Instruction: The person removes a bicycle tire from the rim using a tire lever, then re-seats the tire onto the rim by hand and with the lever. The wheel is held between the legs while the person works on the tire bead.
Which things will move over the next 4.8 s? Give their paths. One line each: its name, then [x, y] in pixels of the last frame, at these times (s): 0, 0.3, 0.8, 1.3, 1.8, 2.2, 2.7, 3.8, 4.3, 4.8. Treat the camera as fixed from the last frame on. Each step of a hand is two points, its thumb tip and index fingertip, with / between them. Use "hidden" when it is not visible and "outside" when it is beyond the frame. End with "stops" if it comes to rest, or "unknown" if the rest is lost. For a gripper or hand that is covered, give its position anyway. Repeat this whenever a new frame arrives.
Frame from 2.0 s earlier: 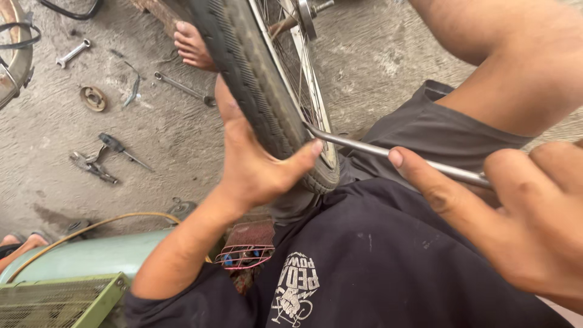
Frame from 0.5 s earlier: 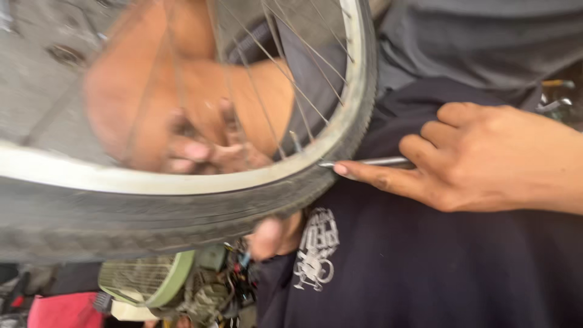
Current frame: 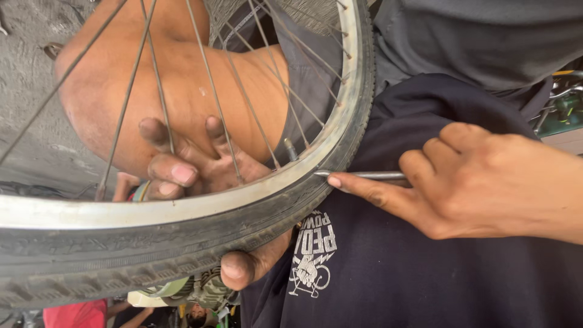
bicycle wheel with black tire: [191, 137] [184, 136] [182, 123] [169, 124] [167, 125] [162, 107] [152, 117] [164, 99] [172, 75] [184, 45]
metal tire lever: [401, 176] [395, 192] [381, 193] [379, 185] [375, 200] [363, 213] [355, 182] [323, 75] [322, 43] [328, 22]
left hand: [227, 243]/[133, 187] [227, 250]/[129, 184] [248, 268]/[161, 199] [228, 274]/[156, 200] [217, 267]/[167, 199] [215, 275]/[167, 214] [210, 261]/[127, 165] [140, 253]/[167, 180] [141, 203]/[166, 148] [108, 178]/[142, 125]
right hand: [416, 175]/[342, 179] [411, 191]/[343, 179] [395, 198]/[326, 178] [389, 192]/[333, 164] [382, 198]/[337, 172] [378, 211]/[333, 178] [382, 205]/[348, 156] [354, 100]/[330, 68] [352, 74]/[332, 44] [360, 55]/[349, 43]

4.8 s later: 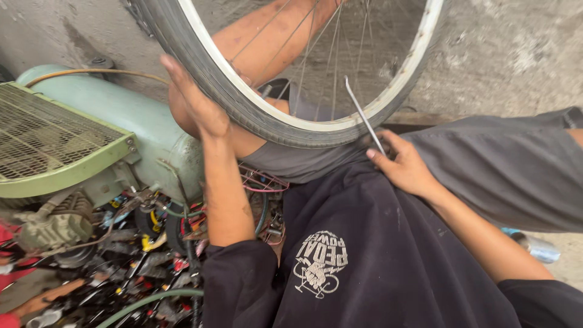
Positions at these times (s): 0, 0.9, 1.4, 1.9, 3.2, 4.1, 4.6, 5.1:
bicycle wheel with black tire: [296, 50] [293, 34] [289, 12] outside outside hidden hidden hidden
metal tire lever: [366, 121] [380, 97] [411, 90] outside outside [484, 80] [491, 70] [495, 69]
right hand: [368, 153]/[366, 141] [387, 130]/[379, 129] [404, 131]/[400, 121] outside outside [488, 88]/[493, 70] [486, 81]/[499, 65] [494, 81]/[506, 62]

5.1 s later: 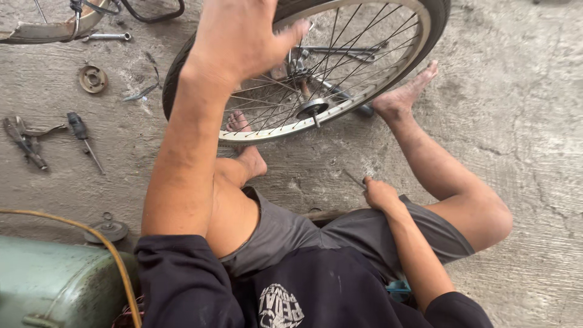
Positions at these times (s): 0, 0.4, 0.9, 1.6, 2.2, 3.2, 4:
bicycle wheel with black tire: [305, 68] [315, 26] [344, 3] outside outside stops
left hand: [300, 22]/[279, 1] outside outside unknown
right hand: [360, 189]/[361, 178] [358, 190]/[358, 179] [356, 191]/[358, 180] [356, 191]/[357, 182] [354, 189]/[355, 180] [354, 191]/[355, 188] [356, 192]/[356, 190]

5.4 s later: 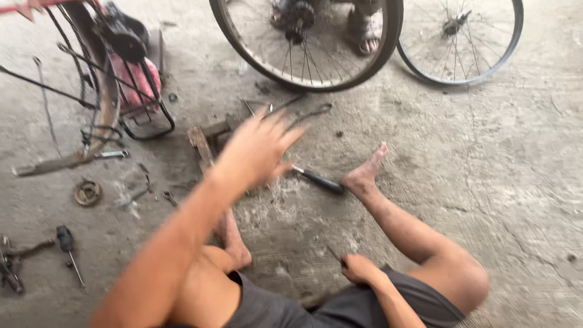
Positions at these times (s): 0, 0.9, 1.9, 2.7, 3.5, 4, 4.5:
metal tire lever: [338, 258] [338, 258] [338, 259] [338, 260] [323, 219] [306, 226] [292, 238]
left hand: [297, 158]/[302, 122] [254, 185]/[239, 158] [257, 188]/[243, 161] [258, 187]/[243, 161] [326, 260]/[318, 238] [348, 297]/[337, 276] [350, 304]/[340, 284]
right hand: [340, 267]/[340, 263] [344, 269]/[342, 268] [345, 270]/[342, 267] [342, 270]/[341, 269] [340, 259]/[337, 267] [343, 294]/[322, 285] [344, 291]/[321, 298]

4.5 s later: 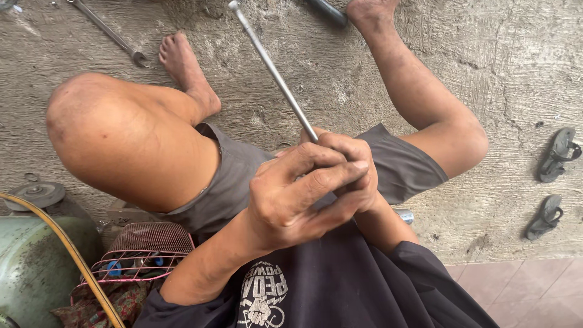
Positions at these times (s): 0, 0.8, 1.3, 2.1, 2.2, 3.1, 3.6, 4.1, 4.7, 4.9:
metal tire lever: [281, 84] [274, 99] [323, 107] [301, 110] stops
left hand: [363, 186]/[358, 163] [363, 185]/[360, 170] [307, 120]/[301, 116] [294, 141]/[294, 130] [294, 142]/[293, 130] [292, 144]/[291, 128] stops
right hand: [360, 171]/[313, 166] [343, 163]/[314, 154] [302, 123]/[307, 120] [289, 135]/[301, 133] [289, 136]/[300, 132] stops

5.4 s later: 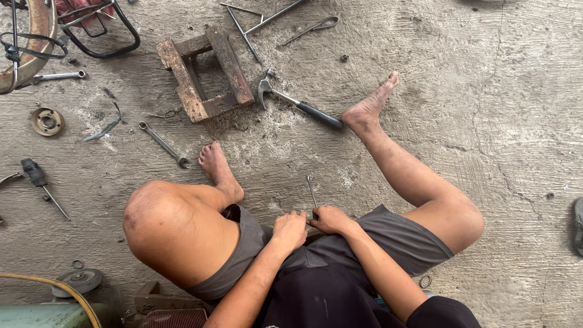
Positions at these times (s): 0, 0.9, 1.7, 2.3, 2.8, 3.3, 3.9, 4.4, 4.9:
bicycle wheel with black tire: [348, 18] [348, 18] [348, 18] [348, 18] [348, 18] [357, 60] [366, 99] [265, 144] [252, 155]
metal tire lever: [313, 196] [314, 197] [311, 195] [309, 194] [311, 195] [312, 195] [317, 204] [437, 213] [312, 170]
left hand: [308, 230]/[304, 211] [308, 229]/[304, 212] [312, 227]/[306, 223] [314, 205]/[310, 193] outside unknown
right hand: [301, 221]/[310, 217] [302, 222]/[311, 218] [304, 218]/[310, 213] [302, 187]/[312, 183] [295, 223]/[304, 214] [292, 225]/[302, 216] [303, 231]/[310, 222] [428, 223]/[417, 223] [310, 210]/[314, 196]

